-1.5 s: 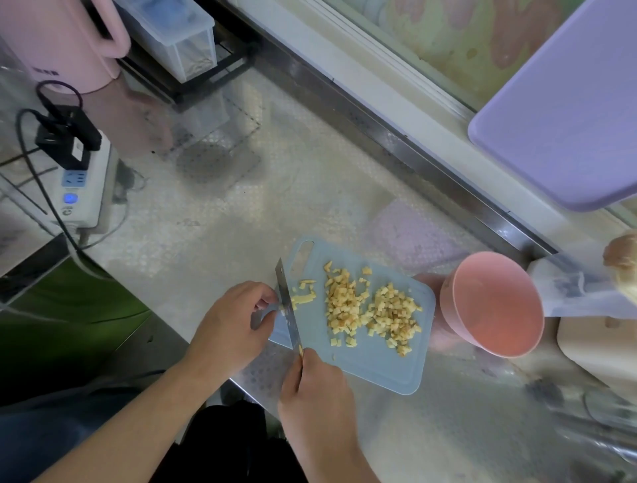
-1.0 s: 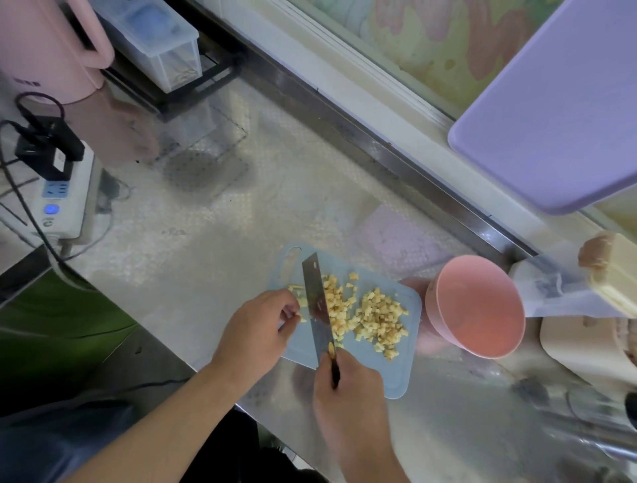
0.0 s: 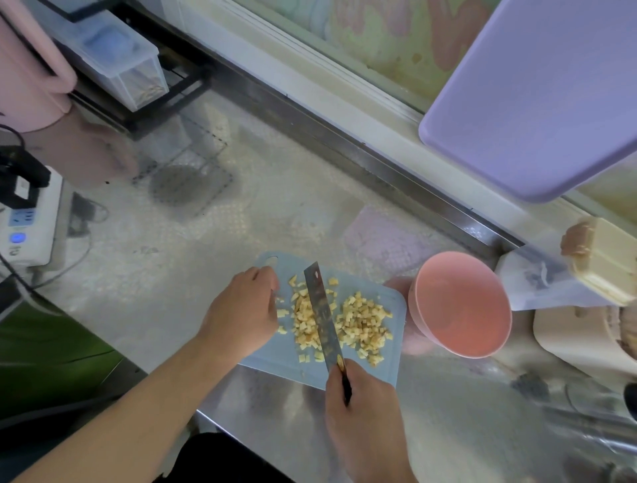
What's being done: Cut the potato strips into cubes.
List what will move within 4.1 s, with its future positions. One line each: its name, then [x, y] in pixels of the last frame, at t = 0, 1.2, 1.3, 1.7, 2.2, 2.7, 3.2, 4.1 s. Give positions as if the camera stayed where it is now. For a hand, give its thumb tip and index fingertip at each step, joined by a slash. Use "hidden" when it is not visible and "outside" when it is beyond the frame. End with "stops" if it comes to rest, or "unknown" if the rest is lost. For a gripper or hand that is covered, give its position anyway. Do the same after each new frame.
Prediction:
steel cleaver with black handle: [323, 317] [270, 319] [259, 326] [306, 324] [300, 325] [322, 349] [333, 370] [373, 308]
pile of pale potato cubes: [309, 319] [309, 319] [309, 319] [318, 313] [316, 313] [331, 314] stops
left hand: [265, 295]/[274, 290] [209, 307]/[231, 291] [215, 306]/[230, 291] [209, 326]/[233, 312] [213, 336]/[216, 340] [306, 320]/[307, 328] [308, 319]/[320, 334] [346, 320]/[355, 318]
right hand: [335, 365]/[340, 395] [281, 367]/[295, 398] [271, 373]/[285, 402] [318, 373]/[331, 406] [314, 372]/[330, 404] [343, 389]/[346, 379] [370, 405]/[369, 385] [378, 361]/[382, 393]

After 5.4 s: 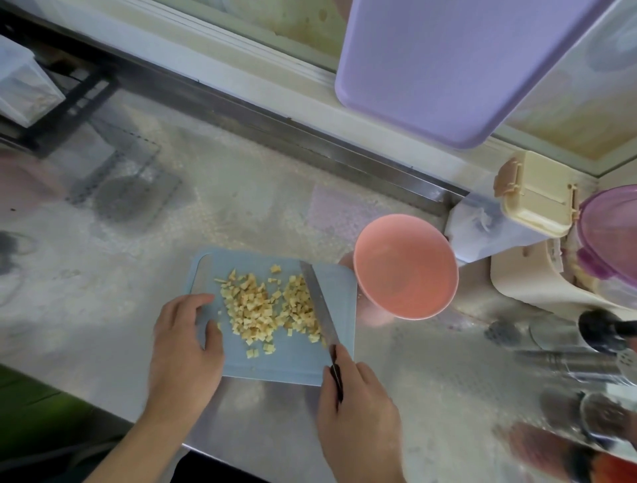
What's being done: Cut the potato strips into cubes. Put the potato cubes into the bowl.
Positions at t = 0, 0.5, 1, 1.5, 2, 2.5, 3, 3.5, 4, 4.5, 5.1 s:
steel cleaver with black handle: [320, 305] [313, 313] [354, 354] [342, 365] [307, 343] [305, 331] [344, 322] [442, 291] [442, 294] [450, 285] [457, 281]
pile of yellow potato cubes: [301, 309] [296, 311] [301, 319] [301, 319] [305, 324] [307, 302] [342, 279] [432, 253] [429, 266] hidden hidden
left hand: [211, 325]/[213, 300] [222, 318]/[227, 307] [264, 299]/[273, 282] [307, 305]/[315, 271] [317, 327]/[314, 279] [310, 308]/[317, 277] [344, 287]/[346, 246] [438, 253]/[438, 223] [434, 235]/[443, 224] [418, 255]/[415, 257] [426, 249]/[425, 250]
right hand: [321, 380]/[327, 351] [319, 380]/[320, 354] [360, 423]/[358, 402] [340, 426]/[327, 432] [283, 381]/[280, 389] [292, 380]/[280, 394] [324, 377]/[313, 395] [443, 329]/[433, 340] [449, 329]/[440, 342] [463, 330]/[450, 339] [468, 328]/[461, 345]

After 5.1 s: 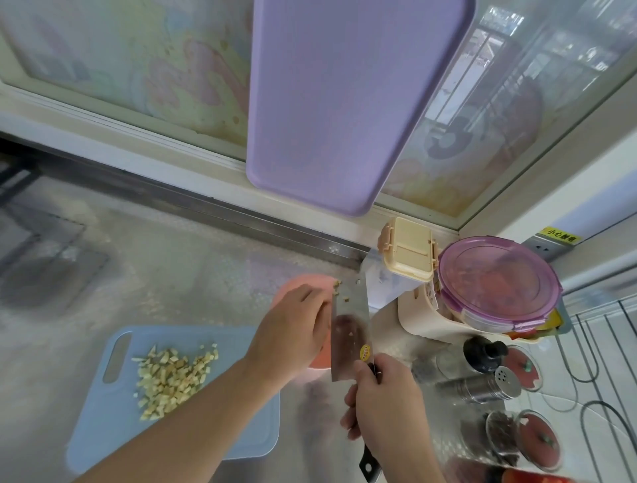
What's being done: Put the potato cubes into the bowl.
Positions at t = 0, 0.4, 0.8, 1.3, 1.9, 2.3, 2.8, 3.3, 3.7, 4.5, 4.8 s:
steel cleaver with black handle: [350, 329] [354, 327] [353, 326] [246, 397] [235, 386] [210, 381] [214, 377] [241, 342] [348, 324] [347, 335] [351, 332]
pile of pale potato cubes: [171, 379] [171, 379] [171, 379] [171, 379] [170, 390] [176, 365] [198, 358] [225, 322] hidden hidden hidden
left hand: [326, 304]/[328, 304] [328, 332]/[346, 285] [308, 327]/[311, 326] [148, 350]/[157, 333] [173, 369]/[168, 332] [192, 365]/[178, 328] [210, 359]/[205, 328] [236, 324]/[231, 289] [347, 297]/[351, 275] [340, 307]/[348, 298] [316, 317]/[318, 318]
right hand: [363, 369]/[358, 386] [368, 369]/[359, 383] [367, 370]/[362, 391] [261, 456]/[255, 478] [245, 428]/[243, 452] [208, 432]/[210, 452] [208, 435]/[197, 455] [232, 408]/[216, 425] [336, 365]/[320, 375] [356, 369]/[356, 390] [365, 379]/[367, 400]

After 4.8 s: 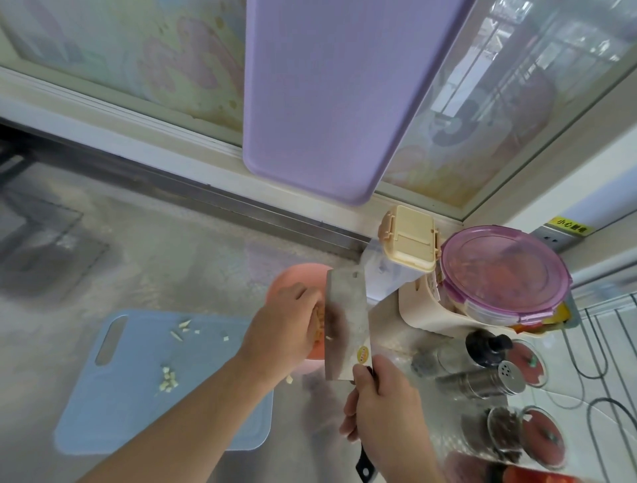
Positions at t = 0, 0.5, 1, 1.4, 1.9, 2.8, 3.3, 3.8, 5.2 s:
steel cleaver with black handle: [347, 324] [357, 314] [359, 316] [361, 320] [352, 320] [297, 367] [256, 410] [219, 382] [181, 380]
left hand: [312, 307]/[313, 309] [297, 367]/[325, 344] [266, 332]/[268, 332] [285, 397]/[278, 388] [284, 396]/[286, 386] [219, 327]/[219, 337] [188, 345]/[199, 321] [192, 361]/[201, 327] [155, 350]/[166, 334]
right hand: [361, 372]/[363, 393] [369, 362]/[365, 383] [368, 364]/[361, 382] [366, 371]/[355, 393] [363, 367]/[350, 386] [308, 431]/[311, 459] [276, 448]/[265, 465] [217, 429]/[218, 448] [180, 436]/[183, 448]

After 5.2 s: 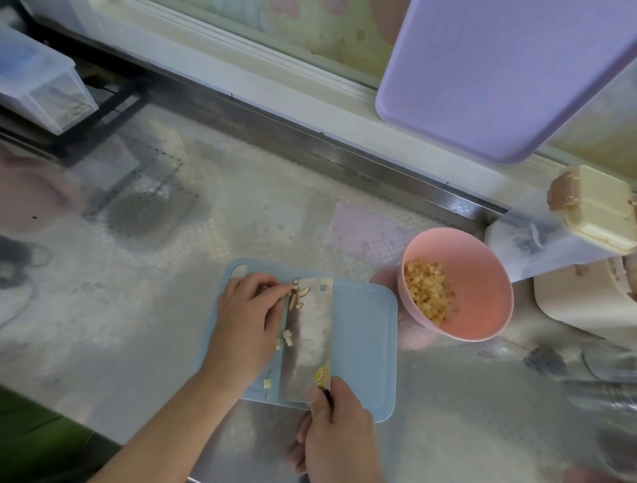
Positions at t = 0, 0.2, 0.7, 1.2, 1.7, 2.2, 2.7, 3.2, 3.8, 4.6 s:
steel cleaver with black handle: [308, 339] [309, 341] [304, 348] [304, 352] [293, 355] [330, 334] [532, 282] [518, 294] [525, 281] [546, 275]
few small potato bits: [288, 337] [284, 339] [280, 342] [281, 346] [284, 351] [324, 325] [516, 276] [511, 289] [508, 308] hidden
left hand: [277, 303]/[288, 288] [268, 309]/[281, 305] [277, 373]/[282, 329] [259, 372]/[273, 343] [278, 364]/[287, 350] [254, 284]/[273, 281] [493, 243]/[512, 210] [479, 265]/[490, 261] [471, 294]/[469, 295] [462, 298]/[469, 297]
right hand: [313, 396]/[313, 408] [319, 400]/[321, 414] [316, 403]/[315, 416] [311, 409]/[307, 419] [302, 418]/[298, 437] [345, 398]/[333, 417] [552, 352]/[543, 364] [538, 355]/[547, 374] [539, 340]/[548, 350] [554, 336]/[559, 363]

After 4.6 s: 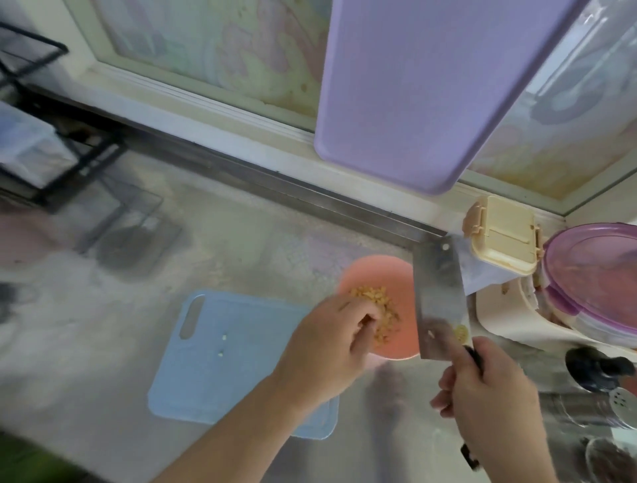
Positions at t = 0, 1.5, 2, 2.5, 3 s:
steel cleaver with black handle: [442, 297] [240, 375] [355, 321] [434, 326] [350, 333]
left hand: [369, 322]/[376, 320] [204, 353]/[211, 347] [296, 284]/[304, 276] [373, 330]/[388, 329] [261, 288]/[265, 280]
right hand: [449, 351]/[450, 376] [256, 425]/[246, 441] [370, 386]/[355, 406] [451, 385]/[448, 412] [379, 393]/[369, 400]

